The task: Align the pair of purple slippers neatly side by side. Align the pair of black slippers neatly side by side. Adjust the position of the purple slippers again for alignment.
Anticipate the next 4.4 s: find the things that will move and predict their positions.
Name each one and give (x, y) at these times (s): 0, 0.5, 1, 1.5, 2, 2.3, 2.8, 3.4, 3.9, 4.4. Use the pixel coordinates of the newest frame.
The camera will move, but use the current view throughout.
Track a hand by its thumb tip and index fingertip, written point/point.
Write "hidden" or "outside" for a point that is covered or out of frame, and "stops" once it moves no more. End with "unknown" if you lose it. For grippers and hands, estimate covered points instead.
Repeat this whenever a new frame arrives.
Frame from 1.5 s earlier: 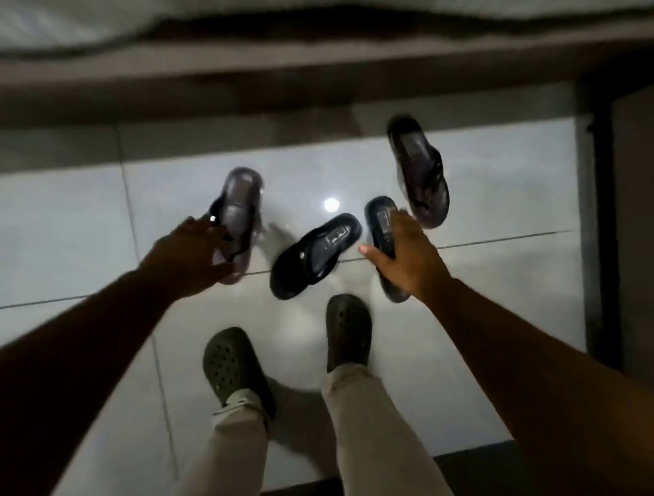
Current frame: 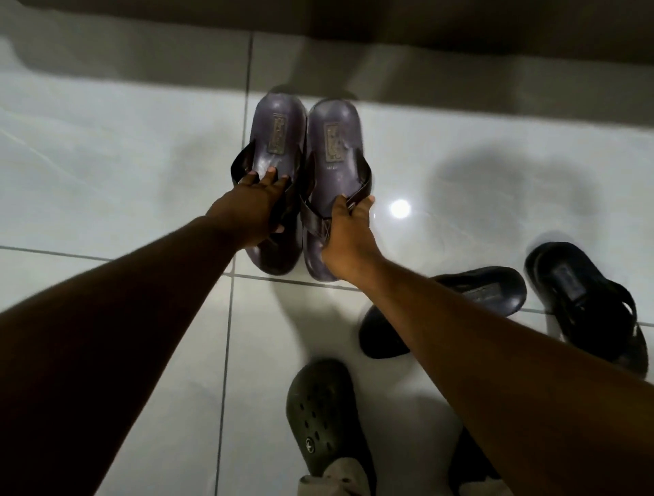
purple slipper: (274, 182) (289, 211) (289, 211) (289, 211) (289, 211) (286, 203) (281, 191) (274, 175) (256, 185) (123, 181)
purple slipper: hidden (337, 192) (337, 192) (337, 192) (337, 192) (336, 192) (335, 192) (334, 193) (332, 197) (198, 189)
black slipper: (446, 305) (446, 305) (470, 275) (547, 224) (554, 228) (634, 226) outside outside outside hidden
black slipper: (588, 309) (579, 308) (562, 275) (603, 231) (609, 229) outside outside hidden hidden hidden
left hand: (281, 230)/(284, 173) (393, 315)/(393, 258) (474, 320)/(499, 283) (609, 283)/(602, 232) (590, 291)/(598, 225) outside outside (306, 244)/(290, 171) (264, 226)/(265, 182) (117, 222)/(120, 190)

